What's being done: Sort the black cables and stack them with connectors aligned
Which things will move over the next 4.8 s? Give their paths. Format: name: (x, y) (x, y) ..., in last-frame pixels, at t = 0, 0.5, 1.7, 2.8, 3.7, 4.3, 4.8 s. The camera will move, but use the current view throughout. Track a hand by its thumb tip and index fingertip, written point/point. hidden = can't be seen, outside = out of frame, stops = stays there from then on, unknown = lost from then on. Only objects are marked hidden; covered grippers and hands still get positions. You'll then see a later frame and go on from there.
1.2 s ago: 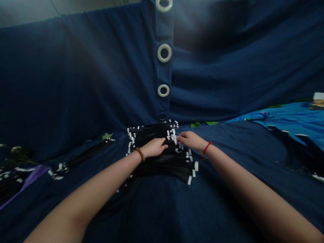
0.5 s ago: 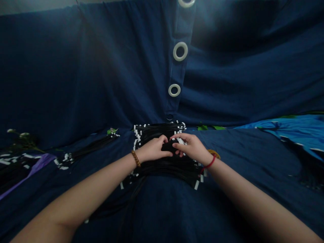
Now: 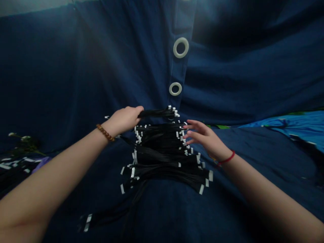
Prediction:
bundle of black cables with white connectors: (144, 114) (145, 112) (149, 137) (155, 102) (160, 130) stops
loose bunch of black cables with white connectors: (167, 170) (164, 170) (165, 168) (165, 170) (168, 168) (166, 168) (156, 152)
left hand: (143, 121)/(142, 119) (149, 117)/(145, 121) (148, 141)/(147, 143) (157, 110)/(154, 107) (160, 181)/(161, 159) (159, 175)/(164, 166) (153, 160)/(158, 146)
right hand: (187, 134)/(186, 122) (171, 173)/(166, 160) (179, 156)/(177, 158) (191, 129)/(193, 119) (182, 192)/(180, 160) (174, 177)/(174, 167) (166, 155)/(169, 150)

